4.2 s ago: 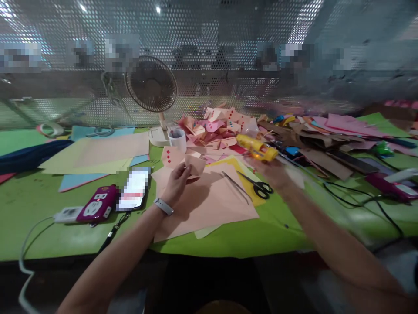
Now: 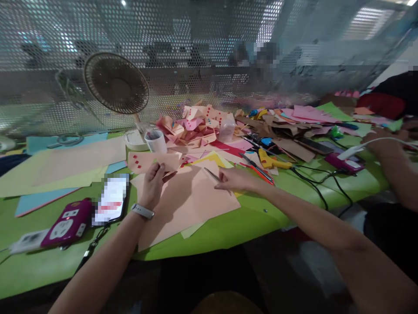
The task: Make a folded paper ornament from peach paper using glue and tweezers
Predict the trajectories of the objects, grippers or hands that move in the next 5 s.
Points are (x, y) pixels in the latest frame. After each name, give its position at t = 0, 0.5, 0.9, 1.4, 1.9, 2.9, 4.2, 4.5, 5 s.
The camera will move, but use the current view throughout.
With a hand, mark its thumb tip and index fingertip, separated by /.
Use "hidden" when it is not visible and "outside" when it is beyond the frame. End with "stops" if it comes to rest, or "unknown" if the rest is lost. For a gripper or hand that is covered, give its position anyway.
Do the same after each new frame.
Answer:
metal tweezers: (214, 176) (206, 159) (206, 154) (208, 153) (205, 156) (200, 159) stops
left hand: (167, 163)/(168, 165) (163, 163)/(164, 169) (164, 163)/(164, 168) (165, 163)/(164, 170) (165, 164)/(165, 168) (166, 163)/(167, 168) (173, 167)/(177, 167) stops
right hand: (217, 187)/(221, 181) (207, 150)/(211, 154) (194, 154)/(194, 158) (195, 152)/(196, 153) (197, 154)/(196, 156) (193, 156)/(196, 159) (192, 154)/(195, 153) stops

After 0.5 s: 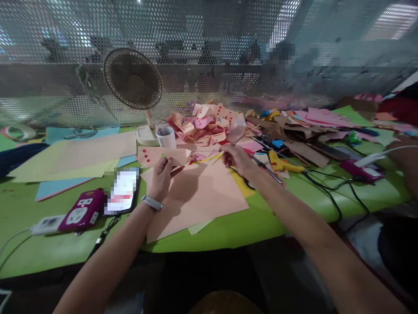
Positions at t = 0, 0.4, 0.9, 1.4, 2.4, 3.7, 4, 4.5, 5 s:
peach paper with red diamonds: (163, 156) (165, 157) (165, 157) (165, 157) (165, 157) (172, 159) stops
left hand: (174, 158)/(174, 165) (175, 158)/(175, 164) (176, 159)/(175, 165) (176, 159)/(175, 164) (177, 159)/(177, 164) (184, 163)/(187, 163) stops
right hand: (218, 149)/(222, 153) (204, 152)/(203, 155) (205, 149)/(206, 151) (206, 152)/(205, 154) (202, 154)/(205, 157) (203, 151)/(206, 151) stops

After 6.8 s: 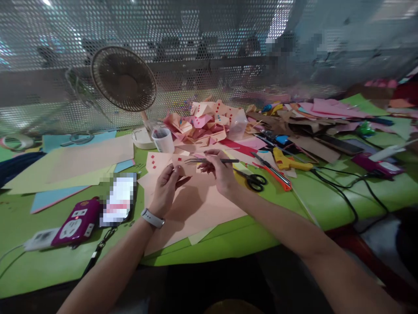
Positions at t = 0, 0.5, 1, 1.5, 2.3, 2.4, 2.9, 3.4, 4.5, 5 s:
peach paper with red diamonds: (169, 162) (167, 162) (164, 163) (164, 163) (165, 162) (166, 162) (175, 164) (180, 163) (180, 160) (158, 158)
metal tweezers: (213, 160) (199, 179) (196, 180) (194, 179) (195, 181) (195, 181) (212, 169) (207, 167) (213, 165) (219, 153)
left hand: (180, 168)/(184, 169) (180, 168)/(184, 166) (177, 167)/(182, 168) (177, 167)/(181, 169) (178, 168)/(183, 169) (178, 168)/(183, 169) (185, 172)/(189, 169) (192, 176)/(196, 176) (187, 175)/(192, 176) (170, 163)/(170, 165)
right hand: (207, 154)/(207, 154) (191, 181)/(186, 175) (192, 180)/(186, 176) (191, 179)/(185, 175) (191, 180)/(185, 176) (190, 180)/(186, 177) (200, 160)/(196, 155) (190, 168)/(195, 157) (197, 163)/(198, 153) (221, 161)/(212, 159)

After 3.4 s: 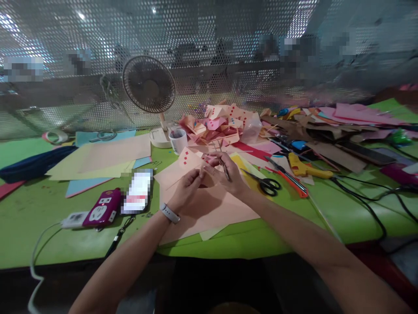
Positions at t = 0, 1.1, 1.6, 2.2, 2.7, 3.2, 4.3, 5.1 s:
peach paper with red diamonds: (196, 161) (195, 159) (176, 156) (176, 156) (176, 157) (179, 158) (183, 160) (185, 158)
metal tweezers: (223, 165) (229, 163) (232, 154) (231, 167) stops
yellow hot glue gun: (303, 167) (303, 167) (303, 167) (302, 165) (301, 164) (297, 165) (226, 161) (224, 165)
left hand: (206, 174)/(210, 175) (202, 173)/(205, 175) (186, 161)/(185, 163) (188, 162)/(188, 161) (190, 163)/(189, 162) (191, 165)/(190, 164) (196, 168)/(196, 171) (198, 168)/(198, 170)
right hand: (205, 166)/(210, 156) (212, 163)/(213, 153) (233, 162)/(224, 160) (272, 156)/(264, 151) (302, 175)/(299, 175) (313, 174)/(305, 161) (215, 169)/(218, 166) unknown

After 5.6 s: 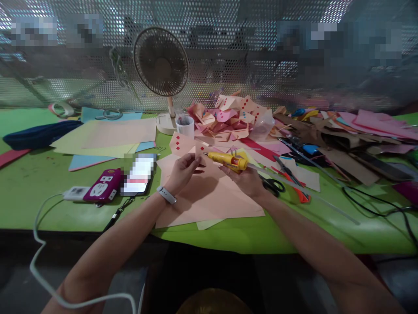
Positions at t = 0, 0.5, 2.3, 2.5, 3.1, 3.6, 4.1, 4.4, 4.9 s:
peach paper with red diamonds: (190, 146) (190, 146) (190, 146) (191, 147) (190, 147) (182, 144) (178, 143) (179, 144) (182, 145)
metal tweezers: (236, 162) (236, 162) (236, 162) (236, 162) (236, 162) (235, 160) (264, 128) (237, 157) (229, 148)
yellow hot glue gun: (229, 160) (228, 162) (325, 126) (335, 135) (312, 168) stops
left hand: (203, 158)/(202, 161) (203, 159)/(203, 161) (202, 157)/(202, 159) (202, 157)/(203, 157) (200, 156)/(199, 156) (192, 150)/(191, 150) (191, 150)/(191, 151) stops
right hand: (221, 167)/(222, 160) (221, 167)/(223, 163) (288, 138)/(291, 130) (317, 150)/(324, 135) (313, 174)/(309, 166) (229, 170)/(238, 172) (260, 132)/(260, 137) (234, 149)/(236, 153) (229, 140)/(228, 142)

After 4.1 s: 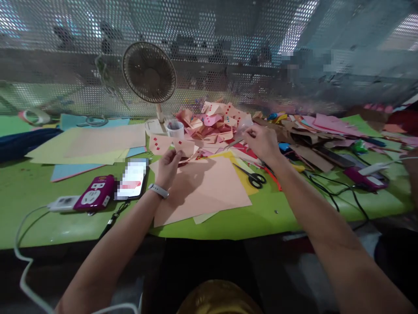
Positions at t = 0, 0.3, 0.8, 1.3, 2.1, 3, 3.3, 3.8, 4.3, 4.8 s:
peach paper with red diamonds: (171, 146) (172, 147) (175, 148) (175, 149) (175, 149) (187, 151) stops
metal tweezers: (245, 130) (224, 156) (217, 148) (218, 151) (220, 152) (223, 146) stops
left hand: (184, 151)/(184, 153) (184, 151)/(184, 153) (185, 152)/(184, 155) (185, 152)/(184, 156) (186, 153)/(185, 156) (197, 159)/(197, 162) stops
right hand: (242, 133)/(242, 137) (221, 148)/(224, 152) (216, 142)/(216, 143) (218, 146)/(218, 148) (217, 146)/(219, 147) (220, 140)/(223, 136) stops

